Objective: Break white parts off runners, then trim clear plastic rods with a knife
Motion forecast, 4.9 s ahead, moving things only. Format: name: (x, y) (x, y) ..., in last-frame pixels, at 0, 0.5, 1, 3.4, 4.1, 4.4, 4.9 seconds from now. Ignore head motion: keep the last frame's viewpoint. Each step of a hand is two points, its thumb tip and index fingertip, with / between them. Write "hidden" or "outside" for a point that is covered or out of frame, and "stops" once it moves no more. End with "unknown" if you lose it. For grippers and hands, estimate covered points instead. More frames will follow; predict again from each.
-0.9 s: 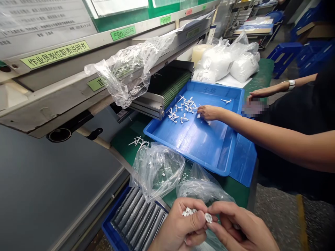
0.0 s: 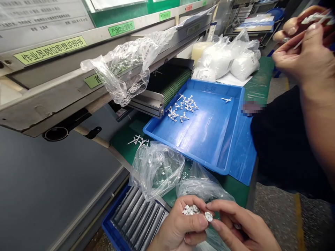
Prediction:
handful of small white plastic parts: (190, 210) (189, 211) (192, 211) (191, 215) stops
small white plastic part: hidden hidden hidden (212, 217) (216, 223) (218, 217) hidden
left hand: (206, 219)/(201, 207) (212, 225)/(204, 212) (208, 217)/(208, 210) (211, 215)/(217, 219) (206, 209)/(217, 222) (196, 192)/(211, 208) (209, 221)/(211, 233)
right hand: (211, 220)/(207, 210) (211, 221)/(205, 209) (213, 223)/(210, 218) (215, 213)/(207, 216) (216, 224)/(213, 221) (220, 220)/(218, 220) (207, 222)/(208, 227)

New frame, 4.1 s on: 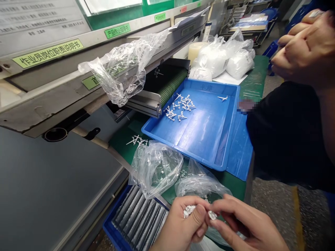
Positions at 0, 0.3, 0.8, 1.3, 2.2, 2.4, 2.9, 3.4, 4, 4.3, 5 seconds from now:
handful of small white plastic parts: (189, 211) (189, 211) (189, 210) (188, 208) (187, 210) (188, 211) (182, 223) (184, 219) (174, 207) (175, 209) (176, 215)
small white plastic part: hidden hidden (199, 213) (208, 211) (207, 211) (208, 213) hidden hidden hidden hidden hidden
small white plastic part: hidden hidden hidden hidden hidden hidden hidden hidden (189, 196) (191, 200) (192, 203)
left hand: (202, 202)/(213, 214) (193, 187)/(207, 202) (206, 215)/(208, 225) (204, 202)/(206, 206) (203, 203)/(206, 214) (203, 202)/(207, 215) (186, 195)/(197, 212) (177, 189)/(191, 204) (186, 190)/(188, 214) (188, 195)/(202, 210) (191, 201)/(190, 226)
right hand: (212, 216)/(209, 214) (217, 213)/(215, 214) (203, 215)/(205, 220) (215, 215)/(212, 219) (210, 214)/(203, 207) (208, 216)/(206, 212) (175, 174)/(170, 170) (188, 200)/(183, 208) (193, 195)/(189, 198) (194, 201)/(191, 202) (196, 207)/(190, 202)

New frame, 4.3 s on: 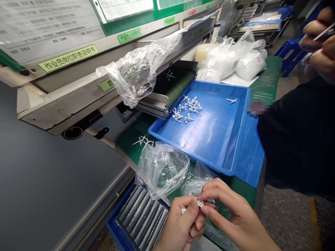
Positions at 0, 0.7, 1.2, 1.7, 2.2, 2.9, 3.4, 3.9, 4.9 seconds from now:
handful of small white plastic parts: (184, 211) (184, 218) (185, 224) (186, 222) (191, 212) (190, 211) (188, 206) (189, 207) (190, 208)
small white plastic part: (200, 204) (202, 206) (203, 209) (204, 210) hidden hidden hidden hidden hidden
small white plastic part: hidden hidden hidden hidden hidden hidden (205, 204) (208, 207) (207, 210)
left hand: (198, 198)/(211, 215) (201, 204)/(199, 230) (205, 213)/(206, 225) (207, 213)/(207, 230) (186, 186)/(208, 208) (199, 202)/(209, 222) (203, 203)/(201, 202) (201, 203)/(202, 206) (203, 210)/(200, 206)
right hand: (204, 204)/(200, 205) (205, 211)/(199, 205) (207, 212)/(198, 206) (207, 214)/(200, 208) (216, 206)/(211, 204) (199, 209)/(195, 217) (210, 206)/(208, 205) (206, 210)/(206, 208) (210, 216)/(202, 206)

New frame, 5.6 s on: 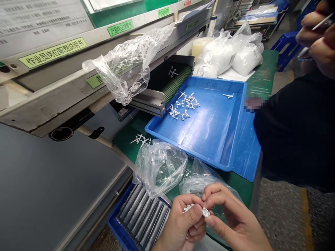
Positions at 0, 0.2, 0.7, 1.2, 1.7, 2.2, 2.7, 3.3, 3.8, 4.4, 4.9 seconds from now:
handful of small white plastic parts: (188, 208) (188, 209) (190, 216) (190, 213) (190, 211) (187, 200) (185, 207) (195, 213) (195, 212) (192, 209) (193, 214)
small white plastic part: (206, 212) (206, 212) (218, 195) hidden hidden hidden hidden hidden hidden hidden hidden
small white plastic part: hidden hidden hidden (198, 211) (203, 195) (193, 192) (200, 204) (210, 211) (210, 211) (206, 208) (209, 211)
small white plastic part: hidden hidden hidden hidden hidden hidden hidden (223, 218) (223, 212) (223, 207) hidden
left hand: (199, 206)/(202, 209) (199, 206)/(202, 210) (194, 190)/(206, 199) (193, 189)/(205, 186) (203, 198)/(207, 186) (192, 189)/(200, 194) (199, 202)/(207, 205) (208, 210)/(219, 213) (210, 211)/(218, 213) (205, 207)/(209, 206) (204, 203)/(219, 217)
right hand: (205, 214)/(205, 212) (205, 215)/(207, 213) (219, 195)/(215, 197) (197, 201)/(196, 206) (201, 188)/(203, 199) (211, 206)/(215, 216) (209, 207)/(208, 209) (227, 223)/(224, 221) unknown

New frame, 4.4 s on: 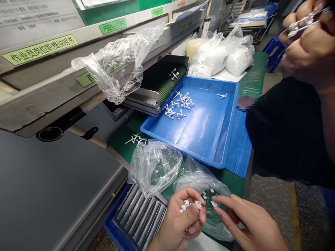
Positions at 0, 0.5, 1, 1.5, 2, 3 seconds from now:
handful of small white plastic parts: (185, 206) (186, 211) (186, 211) (187, 210) (189, 213) (171, 203)
small white plastic part: (198, 204) (201, 208) (203, 210) (202, 213) (203, 216) (183, 175)
left hand: (197, 204)/(201, 203) (196, 200)/(210, 213) (197, 205)/(202, 220) (199, 217)/(200, 210) (204, 223)/(208, 213) (183, 198)/(185, 192)
right hand: (219, 209)/(214, 203) (218, 209)/(209, 200) (206, 214)/(199, 206) (208, 216)/(199, 205) (211, 214)/(206, 216) (184, 177)/(180, 176)

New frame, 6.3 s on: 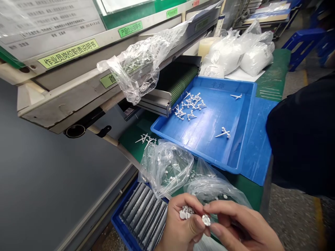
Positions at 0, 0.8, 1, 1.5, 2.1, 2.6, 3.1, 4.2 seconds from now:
handful of small white plastic parts: (186, 213) (184, 220) (184, 220) (189, 207) (196, 212) (197, 216) (199, 219) (201, 218)
small white plastic part: (206, 220) (210, 224) (211, 225) hidden hidden hidden hidden hidden
small white plastic part: hidden hidden hidden hidden hidden hidden (217, 209) (221, 218)
left hand: (200, 219)/(203, 215) (213, 234)/(209, 220) (215, 236)/(210, 222) (185, 180)/(200, 185) (192, 185)/(211, 185) (201, 190)/(215, 189) (215, 207)/(214, 207) (216, 217)/(216, 215)

